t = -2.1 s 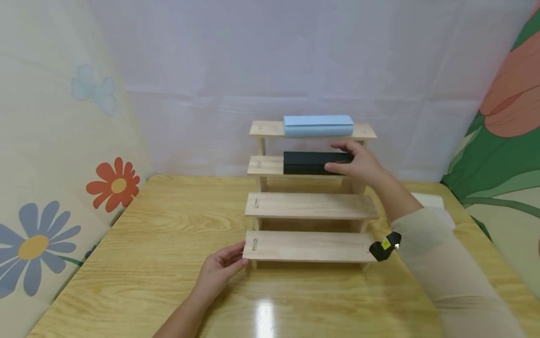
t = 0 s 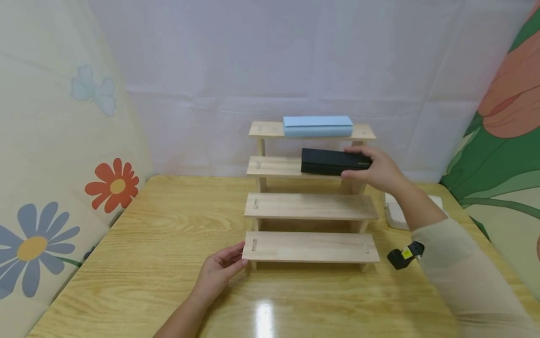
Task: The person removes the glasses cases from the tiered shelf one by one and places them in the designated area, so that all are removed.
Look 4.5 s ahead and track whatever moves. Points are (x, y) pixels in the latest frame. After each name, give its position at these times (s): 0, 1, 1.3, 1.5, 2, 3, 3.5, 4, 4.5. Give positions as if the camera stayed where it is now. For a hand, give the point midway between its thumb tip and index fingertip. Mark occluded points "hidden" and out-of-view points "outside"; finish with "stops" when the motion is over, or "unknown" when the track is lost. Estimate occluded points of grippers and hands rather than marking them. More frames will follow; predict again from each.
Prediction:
black glasses case: (337, 162) (365, 161) (376, 161) (386, 163) (409, 166) (437, 187) (438, 204) (435, 218) (429, 231)
right hand: (325, 161) (353, 161) (364, 162) (373, 164) (395, 167) (423, 187) (424, 203) (422, 219) (417, 231)

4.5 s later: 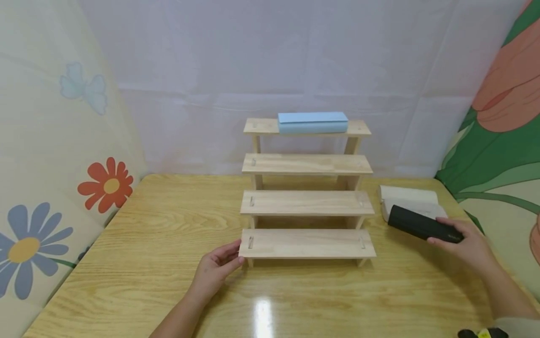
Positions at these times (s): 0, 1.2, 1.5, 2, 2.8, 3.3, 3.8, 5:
black glasses case: (424, 226) (422, 239) (422, 240) (423, 237) (425, 234) (424, 231) (424, 226) (424, 224)
right hand: (413, 227) (408, 240) (408, 240) (411, 236) (425, 230) (429, 230) (429, 224) (423, 196)

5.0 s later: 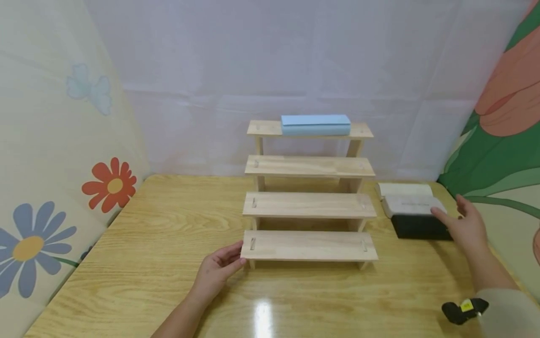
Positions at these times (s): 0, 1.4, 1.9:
right hand: (425, 199) (396, 151) (378, 135)

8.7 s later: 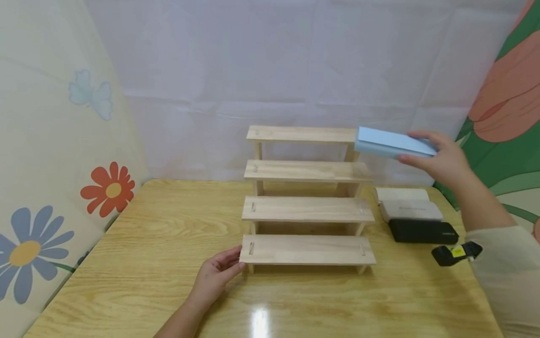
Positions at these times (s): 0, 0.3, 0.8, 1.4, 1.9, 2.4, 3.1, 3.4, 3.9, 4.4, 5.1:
light blue glasses case: (396, 146) (405, 151) (419, 166) (428, 187) (430, 206) (431, 222) (432, 243) (434, 252) (433, 259) (434, 263) (431, 264)
right hand: (384, 144) (393, 150) (408, 165) (417, 186) (418, 205) (419, 223) (422, 243) (423, 251) (422, 257) (422, 260) (419, 262)

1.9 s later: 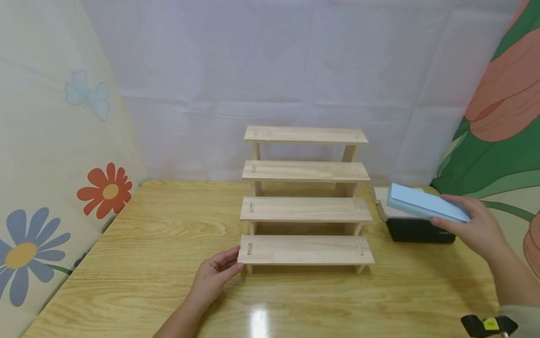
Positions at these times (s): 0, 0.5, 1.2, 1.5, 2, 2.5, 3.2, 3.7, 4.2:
light blue glasses case: (428, 206) (429, 222) (430, 242) (431, 251) (431, 258) (431, 262) (429, 263) (431, 260) (432, 258)
right hand: (416, 205) (417, 222) (420, 243) (420, 250) (420, 256) (420, 260) (417, 261) (422, 258) (430, 253)

